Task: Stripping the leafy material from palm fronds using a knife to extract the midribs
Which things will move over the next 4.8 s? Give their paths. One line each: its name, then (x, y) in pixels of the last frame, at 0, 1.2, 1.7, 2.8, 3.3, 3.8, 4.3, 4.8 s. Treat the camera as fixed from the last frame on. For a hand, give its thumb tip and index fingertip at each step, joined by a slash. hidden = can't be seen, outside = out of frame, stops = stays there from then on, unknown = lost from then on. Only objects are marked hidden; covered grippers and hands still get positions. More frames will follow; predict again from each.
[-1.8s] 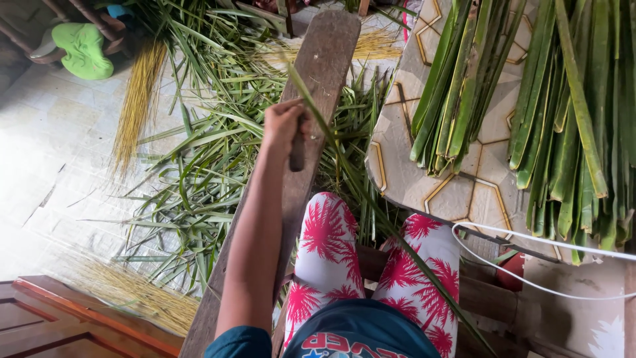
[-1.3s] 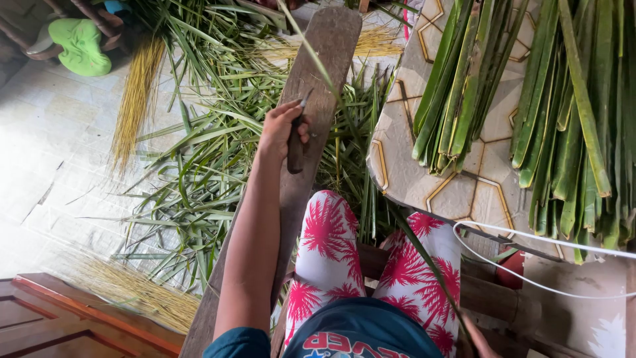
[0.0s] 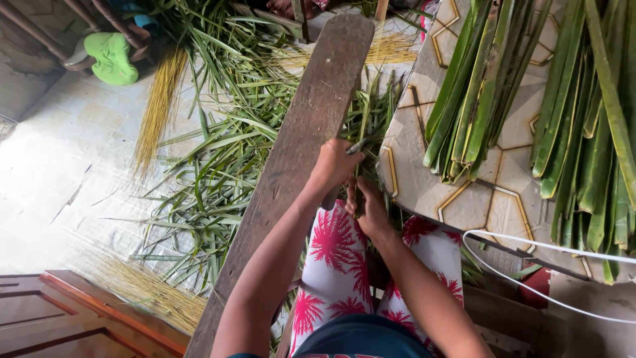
small knife with dark wooden handle: (341, 171) (315, 147) (317, 156) (314, 162) (311, 160) stops
palm leaflet with thin yellow midrib: (362, 139) (325, 131) (325, 122) (332, 99) (331, 95) (325, 103) (324, 109) (333, 130)
left hand: (361, 157)/(354, 164) (327, 129)/(325, 137) (336, 138)/(331, 148) (329, 142)/(335, 135) (327, 141)/(333, 134) (324, 137)/(327, 131) stops
right hand: (362, 175)/(350, 182) (378, 173)/(368, 175) (362, 172)/(341, 185) (347, 166)/(336, 165) (344, 167)/(333, 163) (346, 183)/(335, 180) (359, 204)/(347, 202) (381, 246)/(371, 245)

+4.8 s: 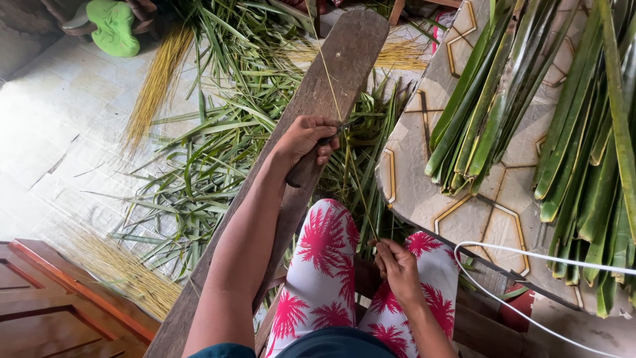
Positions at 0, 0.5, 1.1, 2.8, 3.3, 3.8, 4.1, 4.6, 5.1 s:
small knife with dark wooden handle: (315, 153) (316, 152) (318, 148) (312, 146) (310, 138) (314, 140) (316, 138) (314, 140) (316, 153)
palm leaflet with thin yellow midrib: (343, 127) (349, 141) (353, 159) hidden hidden (368, 243) (359, 124) (336, 99) (343, 104)
left hand: (333, 131)/(339, 129) (335, 131)/(343, 130) (333, 127)/(338, 127) (324, 122)/(328, 118) (318, 112)/(322, 109) (322, 117)/(330, 109) (324, 114)/(330, 106) (321, 108)/(330, 99) (331, 130)/(343, 120)
right hand: (378, 248)/(368, 246) (390, 266)/(380, 263) (393, 286)/(381, 284) unknown

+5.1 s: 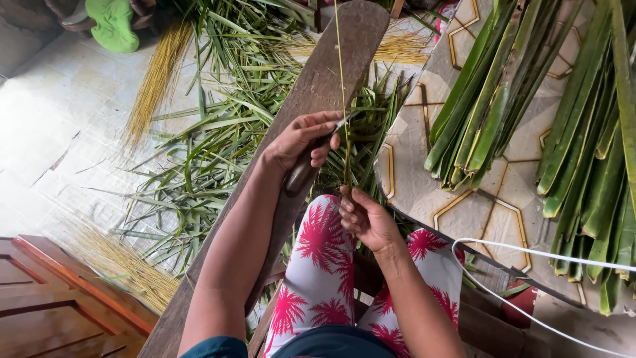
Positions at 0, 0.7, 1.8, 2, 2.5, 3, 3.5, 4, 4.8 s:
small knife with dark wooden handle: (316, 149) (324, 165) (320, 165) (317, 149) (324, 166) stops
palm leaflet with thin yellow midrib: (344, 99) (341, 101) (362, 96) (368, 96) (358, 95) (358, 94) (352, 94) (356, 94) (357, 96)
left hand: (331, 125)/(343, 115) (344, 147)/(353, 143) (345, 144)/(349, 144) (331, 119)/(340, 115) (347, 148)/(358, 143) (347, 148)/(352, 145) stops
right hand: (355, 190)/(342, 188) (358, 187)/(343, 181) (360, 185)/(347, 175) stops

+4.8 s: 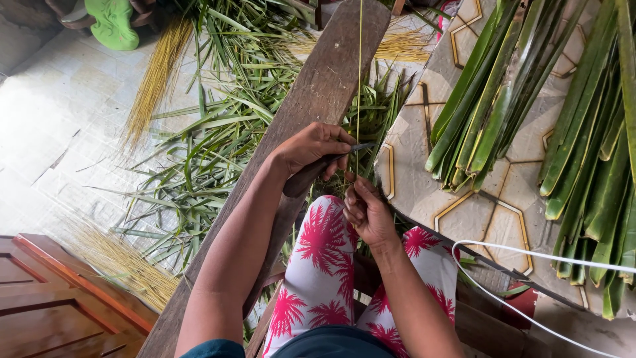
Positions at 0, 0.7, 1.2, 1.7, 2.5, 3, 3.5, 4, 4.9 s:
palm leaflet with thin yellow midrib: (360, 94) (360, 93) (354, 92) (357, 92) (357, 94) (352, 94) (352, 97) (350, 97) (348, 100)

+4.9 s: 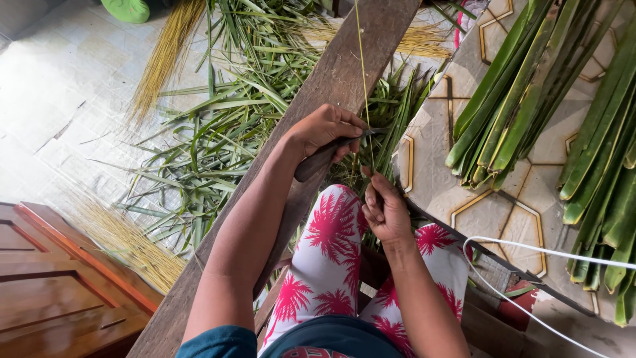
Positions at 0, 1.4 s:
palm leaflet with thin yellow midrib: (366, 92) (367, 121)
right hand: (376, 179)/(366, 168) (388, 238)/(376, 228)

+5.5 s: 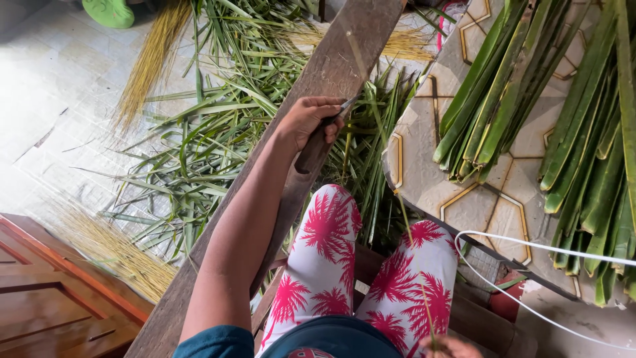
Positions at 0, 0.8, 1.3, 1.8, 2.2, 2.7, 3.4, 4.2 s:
small knife with dark wooden handle: (324, 130) (322, 130) (320, 132) (329, 147) (328, 149) (331, 150) (331, 144) (310, 122)
palm leaflet with thin yellow midrib: (395, 179) (367, 99) (369, 94) (374, 94) (371, 91) (375, 89) (369, 89) (334, 88)
left hand: (336, 106)/(344, 103) (335, 105)/(340, 102) (339, 107)/(344, 101) (352, 128)/(357, 125) (353, 131)/(357, 128) (354, 132)/(360, 129) (354, 127)/(359, 123) (325, 100)/(330, 93)
right hand: outside/(424, 342) (356, 178)/(346, 163) (359, 186)/(351, 170) (362, 184)/(353, 166) (364, 183)/(354, 165) (363, 183)/(354, 165) (363, 183)/(354, 165) (359, 192)/(345, 180)

